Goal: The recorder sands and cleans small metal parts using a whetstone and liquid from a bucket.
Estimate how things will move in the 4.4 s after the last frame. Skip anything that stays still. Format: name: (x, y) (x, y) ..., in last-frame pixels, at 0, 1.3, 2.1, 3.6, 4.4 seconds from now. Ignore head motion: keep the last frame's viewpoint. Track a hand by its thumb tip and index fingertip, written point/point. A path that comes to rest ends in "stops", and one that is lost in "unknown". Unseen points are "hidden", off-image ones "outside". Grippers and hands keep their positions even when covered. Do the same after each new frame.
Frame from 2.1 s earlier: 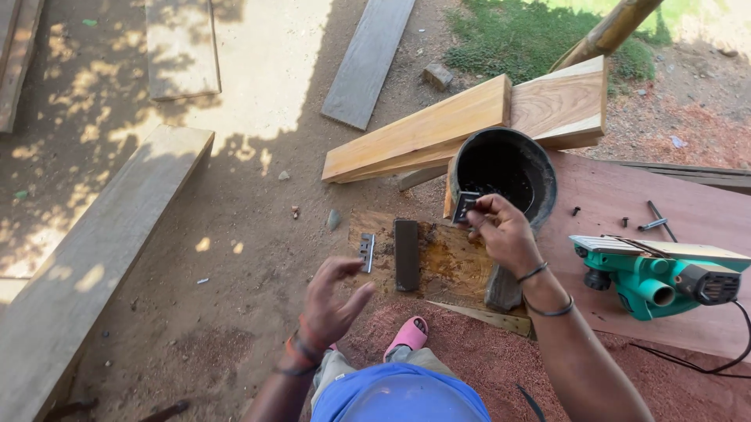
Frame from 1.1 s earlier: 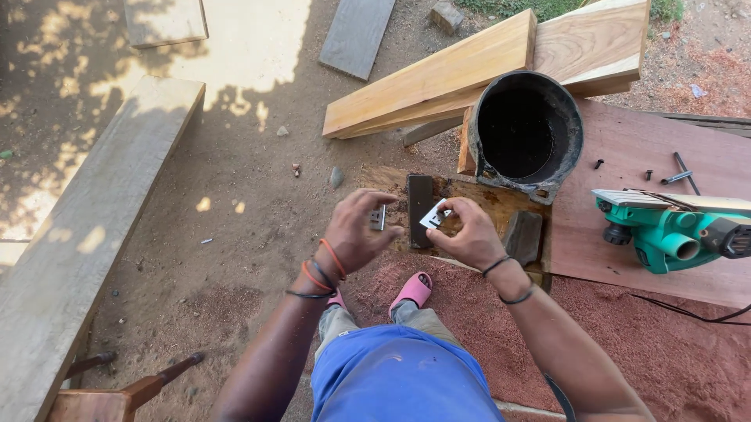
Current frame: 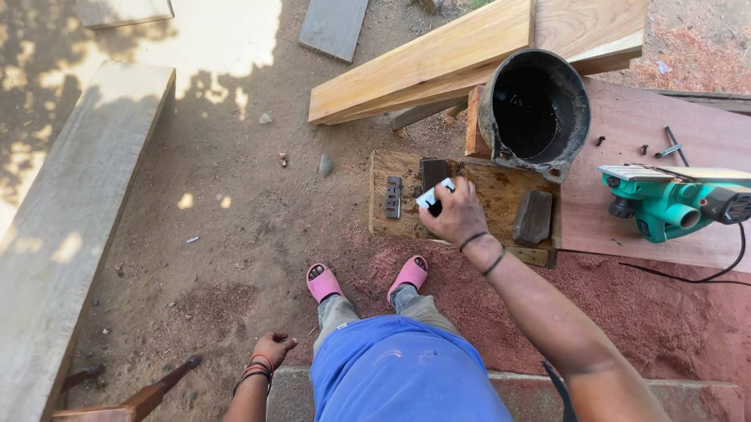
slotted metal planer blade: (435, 193) (424, 217) (440, 187) (422, 188) (434, 189)
left hand: (299, 338)/(286, 333) (286, 329)/(276, 327) (288, 330)/(278, 329) stops
right hand: (423, 212)/(439, 202) (413, 228)/(427, 213) (426, 201)/(441, 191) (409, 206)/(423, 200) (424, 205)/(438, 197)

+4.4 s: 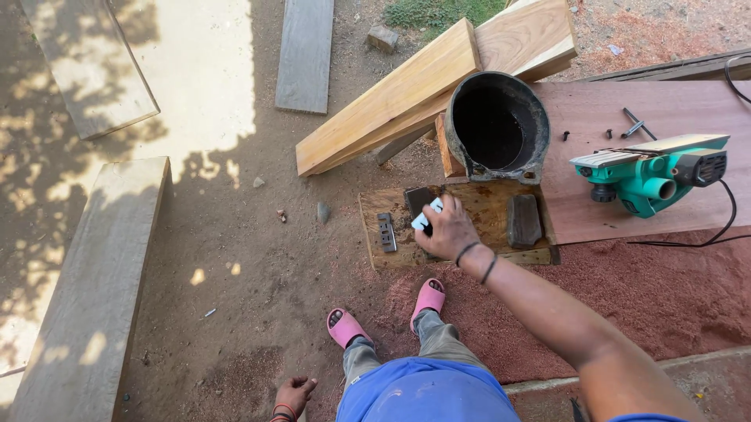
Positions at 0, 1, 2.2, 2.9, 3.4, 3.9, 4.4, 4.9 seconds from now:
slotted metal planer blade: (427, 215) (428, 248) (428, 240) (435, 201) (425, 248) (434, 200) (431, 249) (450, 274)
left hand: (318, 374)/(309, 376) (316, 370)/(307, 371) (316, 375)/(307, 376) (316, 373)/(307, 374) (316, 371)/(308, 372) (318, 361)/(309, 361) (384, 278)/(367, 243) (431, 294)/(435, 277)
right hand: (421, 231)/(433, 220) (421, 266)/(433, 251) (424, 255)/(436, 242) (425, 214)/(438, 198) (416, 266)/(429, 251) (425, 213)/(437, 197) (474, 249)/(416, 232) (496, 261)/(430, 261)

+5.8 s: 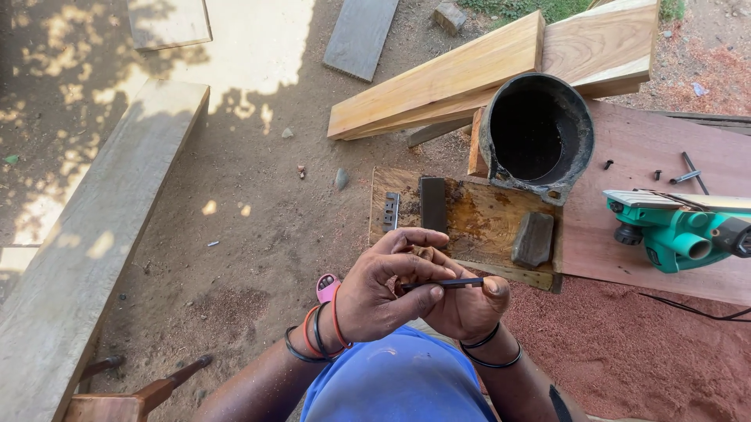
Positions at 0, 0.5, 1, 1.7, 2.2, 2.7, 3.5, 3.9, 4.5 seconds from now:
slotted metal planer blade: (448, 284) (452, 257) (507, 245) (432, 227) (438, 212) (436, 213) (437, 188) (433, 191) (432, 213)
left hand: (438, 294)/(452, 280) (454, 260)/(465, 219) (535, 173)/(533, 157) (495, 191)/(499, 194) (401, 222)/(404, 205) (284, 330)/(275, 323) (287, 339)/(283, 336) (292, 348)/(289, 347) (290, 326)/(289, 324)
right hand: (495, 283)/(417, 250) (500, 257)/(448, 246) (513, 251)/(510, 244) (443, 221)/(442, 216) (445, 223)/(440, 202) (447, 220)/(429, 203) (451, 202)/(434, 178) (445, 205)/(428, 181) (445, 224)/(428, 204)

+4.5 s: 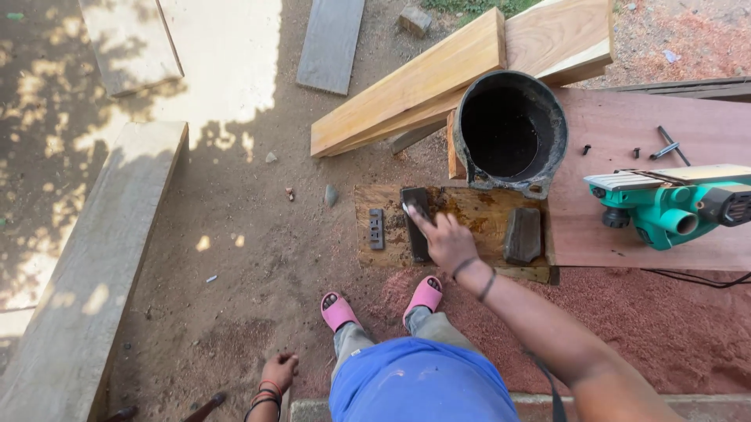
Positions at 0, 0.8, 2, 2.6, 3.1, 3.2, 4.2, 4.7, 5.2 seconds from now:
slotted metal planer blade: (415, 218) (422, 203) (423, 228) (412, 197) (417, 231) (420, 240) (426, 233) (433, 189) (422, 261)
left hand: (299, 351)/(298, 350) (310, 353)/(308, 352) (310, 351)/(307, 350) (313, 356)/(310, 355) (311, 348)/(308, 347) (310, 347)/(308, 346) (312, 340)/(310, 340) (348, 252)/(345, 239) (418, 271)/(413, 261)
right hand: (430, 227)/(410, 210) (437, 213)/(416, 191) (435, 237)/(417, 217) (428, 206)/(407, 187) (431, 239)/(409, 223) (434, 243)/(411, 225) (442, 242)/(418, 222) (440, 202)/(435, 183) (430, 277)/(419, 260)

